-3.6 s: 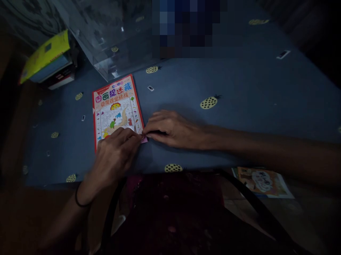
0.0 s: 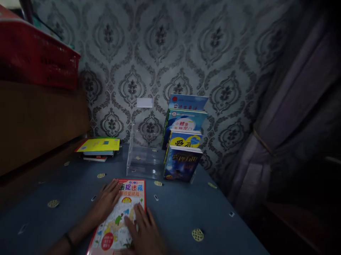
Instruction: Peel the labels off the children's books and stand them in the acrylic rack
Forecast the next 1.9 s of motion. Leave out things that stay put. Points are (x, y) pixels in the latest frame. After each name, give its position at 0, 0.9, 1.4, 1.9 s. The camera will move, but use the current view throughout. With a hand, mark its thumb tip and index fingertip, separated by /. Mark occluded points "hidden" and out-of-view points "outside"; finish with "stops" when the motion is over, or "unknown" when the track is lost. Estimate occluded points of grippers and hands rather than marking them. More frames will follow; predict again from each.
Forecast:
red-bordered children's picture book: (120, 217) (122, 214) (130, 212) (134, 189)
left hand: (119, 193)/(123, 183) (115, 189)/(114, 187) (121, 187)/(119, 188) (112, 173)/(117, 175)
right hand: (123, 247)/(123, 217) outside/(120, 228) (144, 210)/(148, 193) (152, 192)/(149, 189)

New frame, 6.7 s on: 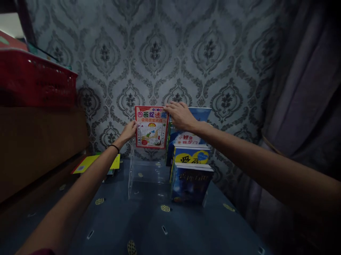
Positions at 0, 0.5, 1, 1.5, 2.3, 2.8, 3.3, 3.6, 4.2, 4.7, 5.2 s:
yellow book with red spine: (97, 164) (97, 164) (97, 164) (97, 164) (97, 164) (97, 164) (97, 164) (98, 163) (98, 164) (91, 176) (89, 212)
right hand: (170, 116)/(163, 110) (172, 112)/(165, 112) (172, 112)/(167, 113) (171, 115)/(165, 113) (173, 120)/(166, 119) (174, 123)/(167, 120) (165, 191)/(153, 191) (146, 244)/(137, 242) (136, 246)/(128, 250) stops

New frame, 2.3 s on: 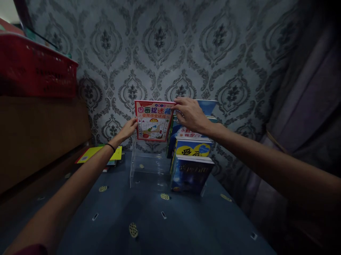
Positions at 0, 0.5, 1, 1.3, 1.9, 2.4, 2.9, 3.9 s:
yellow book with red spine: (100, 154) (100, 154) (100, 154) (101, 154) (100, 154) (94, 166) (93, 198) (116, 242)
left hand: (138, 123)/(142, 122) (139, 124)/(142, 122) (117, 142)/(118, 141) (115, 161)/(111, 154) (115, 159)/(113, 159) (101, 181)/(104, 173) (101, 223)/(105, 209) (116, 222)/(118, 209)
right hand: (176, 112)/(169, 111) (177, 115)/(169, 112) (166, 181)/(154, 180) (147, 227)/(138, 224) (137, 227)/(129, 231) (136, 228)/(129, 231) (137, 229)/(129, 229) (134, 236)/(128, 222)

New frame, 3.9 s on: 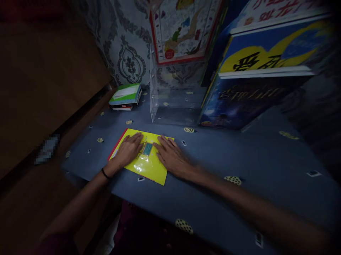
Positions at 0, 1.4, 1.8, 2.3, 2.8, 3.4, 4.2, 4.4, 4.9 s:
yellow book with red spine: (143, 154) (145, 154) (146, 157) (150, 158) (146, 155) (146, 154) (137, 166) (130, 164) (127, 165)
left hand: (142, 143)/(144, 137) (132, 137)/(136, 133) (130, 138)/(132, 134) (140, 134)/(146, 130) (139, 134)/(146, 126) (141, 133)/(145, 127) (145, 134)/(150, 133) (141, 133)/(145, 130) (134, 134)/(138, 131)
right hand: (157, 153)/(152, 144) (168, 155)/(163, 145) (173, 157)/(167, 146) unknown

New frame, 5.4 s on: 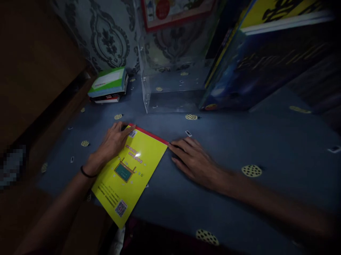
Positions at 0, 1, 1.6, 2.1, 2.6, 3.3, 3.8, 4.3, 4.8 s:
yellow book with red spine: (127, 171) (128, 169) (133, 168) (142, 161) (142, 157) (141, 165) (143, 162) (141, 164) (141, 161)
left hand: (129, 133)/(135, 127) (149, 150)/(168, 143) (154, 147)/(169, 138) (159, 130)/(165, 122) (157, 144)/(168, 141) (156, 209)/(172, 200) (166, 198)/(175, 188) (125, 206)/(142, 201) (100, 203)/(114, 196)
right hand: (172, 158)/(165, 148) (178, 152)/(169, 149) (181, 155)/(167, 149) (173, 158)/(162, 149) (170, 162)/(160, 154) (172, 165)/(169, 162) (175, 179)/(163, 171) (169, 199)/(162, 183) (107, 229)/(111, 200)

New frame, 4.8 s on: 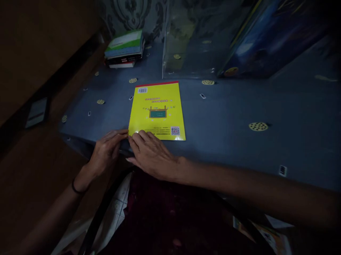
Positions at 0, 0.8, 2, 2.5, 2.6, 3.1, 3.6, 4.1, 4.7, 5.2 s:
left hand: (119, 140)/(131, 138) (137, 142)/(136, 134) (167, 137)/(169, 134) (170, 135)/(170, 134) (171, 136)/(169, 135) (171, 136)/(169, 135) (171, 131)/(170, 134) stops
right hand: (124, 159)/(128, 142) (189, 150)/(185, 141) (183, 128)/(171, 127) (174, 134)/(167, 136) (173, 134)/(167, 136) (174, 134)/(168, 135) (176, 133)/(169, 132) (176, 133)/(169, 133) (177, 142)/(173, 143) (178, 139)/(173, 142)

